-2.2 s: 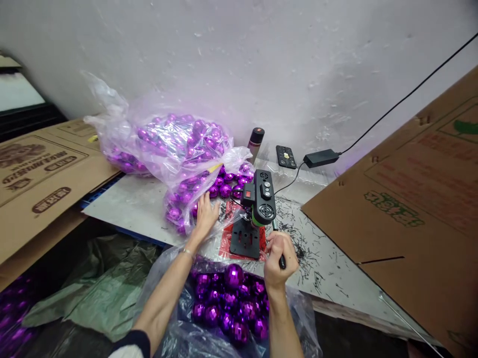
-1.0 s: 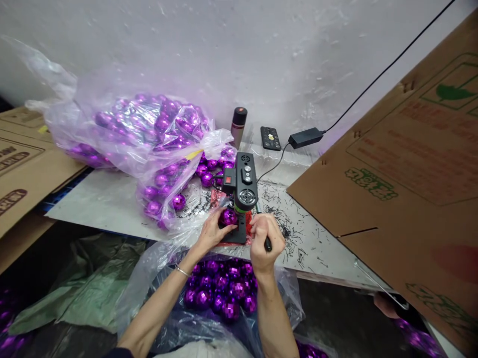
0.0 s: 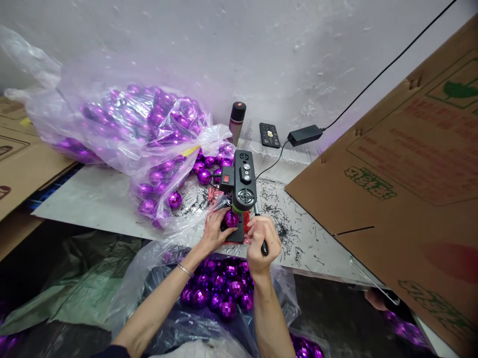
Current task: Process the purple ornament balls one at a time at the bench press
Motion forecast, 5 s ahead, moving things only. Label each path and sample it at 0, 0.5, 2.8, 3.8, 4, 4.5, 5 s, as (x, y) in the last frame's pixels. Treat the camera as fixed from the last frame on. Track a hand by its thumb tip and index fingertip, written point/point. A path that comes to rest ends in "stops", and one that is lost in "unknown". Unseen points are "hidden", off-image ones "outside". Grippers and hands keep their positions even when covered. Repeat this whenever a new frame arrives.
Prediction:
black press lever handle: (264, 246) (254, 249) (266, 241) (266, 243) (268, 241) (267, 242) (263, 247)
purple ornament ball: hidden hidden (206, 209) (222, 212) (220, 213) (227, 217) (231, 218)
left hand: (235, 227)/(230, 210) (235, 225)/(231, 210) (209, 212)/(200, 195) (225, 217)/(221, 203) (223, 216)/(220, 205) (231, 223)/(229, 208) (236, 226)/(229, 209)

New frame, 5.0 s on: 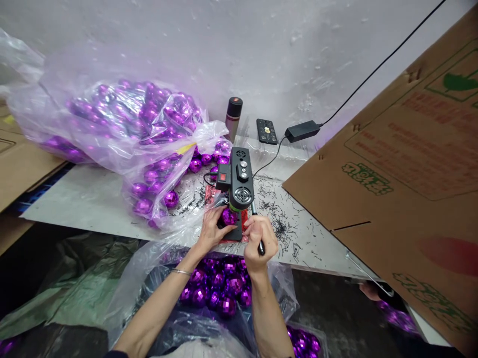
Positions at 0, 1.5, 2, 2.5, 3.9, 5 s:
purple ornament ball: (229, 216) (221, 253) hidden hidden hidden hidden
purple ornament ball: (171, 200) (171, 200) (174, 196) (208, 216) (229, 216) (224, 224)
left hand: (234, 224)/(227, 207) (218, 250)/(212, 224) (182, 201)/(181, 187) (207, 214)/(209, 202) (234, 224)/(228, 208) (231, 234)/(225, 214)
right hand: (255, 225)/(243, 237) (259, 221)/(246, 236) (257, 222)/(244, 236) (256, 223)/(244, 237) (251, 234)/(240, 239) (262, 214)/(249, 231)

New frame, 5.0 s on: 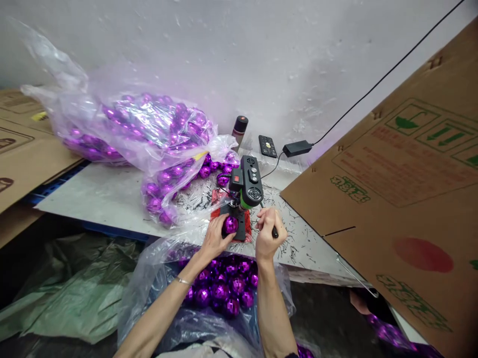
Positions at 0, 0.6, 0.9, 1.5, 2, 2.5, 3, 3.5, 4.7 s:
black press lever handle: (274, 231) (266, 238) (265, 238) (269, 236) (272, 234) (268, 238) (261, 243) (259, 242) (265, 238)
purple ornament ball: hidden (182, 182) (199, 185) (227, 213) (236, 216) (238, 216) (238, 215) (237, 215) (211, 234)
left hand: (236, 235)/(231, 217) (186, 187)/(188, 175) (201, 183)/(200, 183) (226, 216)/(221, 204) (235, 224)/(231, 208) (238, 226)/(233, 210) (238, 226)/(234, 210) (238, 226)/(234, 210) (203, 182)/(199, 179)
right hand: (271, 210)/(259, 225) (264, 221)/(253, 232) (263, 221)/(252, 234) (265, 218)/(255, 230) (266, 215)/(256, 227) (265, 220)/(253, 232) (259, 229)/(248, 235) (258, 231)/(246, 236) (261, 222)/(252, 236)

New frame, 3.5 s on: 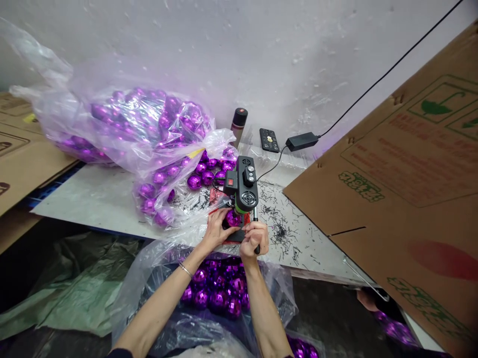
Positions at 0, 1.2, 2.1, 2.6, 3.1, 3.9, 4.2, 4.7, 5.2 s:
purple ornament ball: (234, 218) (204, 240) hidden hidden hidden hidden hidden hidden hidden
purple ornament ball: (194, 182) (192, 184) (219, 216) (230, 217) (233, 220) (234, 218) (234, 218) (234, 217) (220, 244)
left hand: (237, 226)/(233, 210) (200, 181)/(196, 178) (220, 214)/(213, 209) (233, 223)/(226, 209) (236, 226)/(232, 211) (236, 227)/(232, 211) (236, 226)/(231, 210) (237, 225)/(231, 208) (220, 232)/(211, 210)
right hand: (255, 235)/(244, 239) (258, 226)/(248, 240) (260, 226)/(249, 239) (259, 227)/(249, 237) (260, 227)/(249, 238) (257, 234)/(246, 239) (256, 235)/(245, 239) (256, 234)/(244, 239) (263, 223)/(251, 236)

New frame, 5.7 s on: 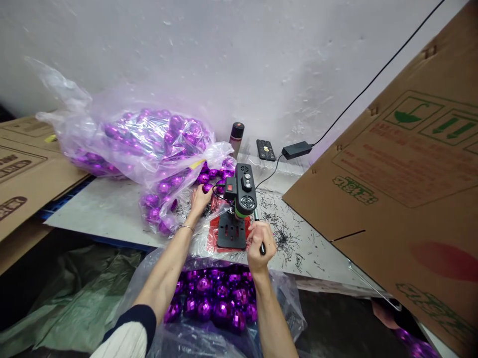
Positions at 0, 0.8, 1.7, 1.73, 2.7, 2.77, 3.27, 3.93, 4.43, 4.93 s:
black press lever handle: (262, 247) (269, 237) (269, 237) (269, 237) (257, 251) (257, 252) (257, 253) (268, 242) (265, 245) (262, 247)
purple ornament ball: (207, 197) (208, 209) (234, 223) (234, 223) (234, 225) (234, 226) (234, 226) (234, 226) hidden hidden
right hand: (258, 229)/(248, 243) (263, 217)/(254, 233) (264, 216)/(255, 233) (263, 216)/(255, 234) (255, 237)/(245, 244) (256, 238)/(245, 245) (257, 239)/(245, 246) (262, 224)/(251, 236) (261, 226)/(249, 239) (259, 228)/(248, 242)

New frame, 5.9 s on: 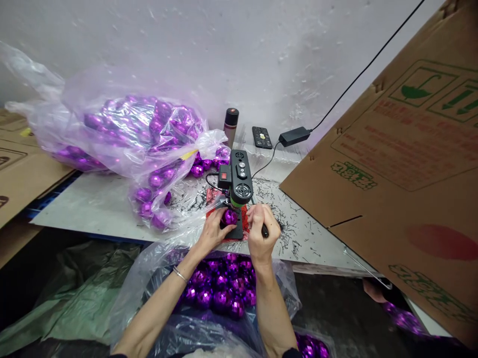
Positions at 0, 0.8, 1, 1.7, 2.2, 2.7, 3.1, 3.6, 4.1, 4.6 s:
black press lever handle: (264, 229) (254, 243) (254, 243) (266, 230) (260, 236) (264, 229) (267, 226) (265, 228) (258, 238) (254, 242)
purple ornament ball: (229, 217) (231, 217) (232, 217) (225, 233) hidden hidden hidden hidden hidden hidden
purple ornament ball: hidden hidden hidden hidden (199, 166) (200, 193) (223, 214) (230, 214) stops
left hand: (234, 224)/(229, 209) (236, 224)/(229, 209) (236, 224)/(229, 208) (230, 246)/(222, 225) (202, 178)/(209, 171) (201, 190)/(199, 188) (226, 218)/(218, 209) (233, 222)/(227, 207) stops
right hand: (258, 208)/(249, 225) (252, 229)/(241, 234) (253, 230)/(242, 235) (260, 208)/(251, 227) (256, 217)/(245, 232) (258, 210)/(248, 226) (261, 205)/(251, 221) (261, 207)/(250, 224) (255, 220)/(244, 231) (252, 229)/(241, 234)

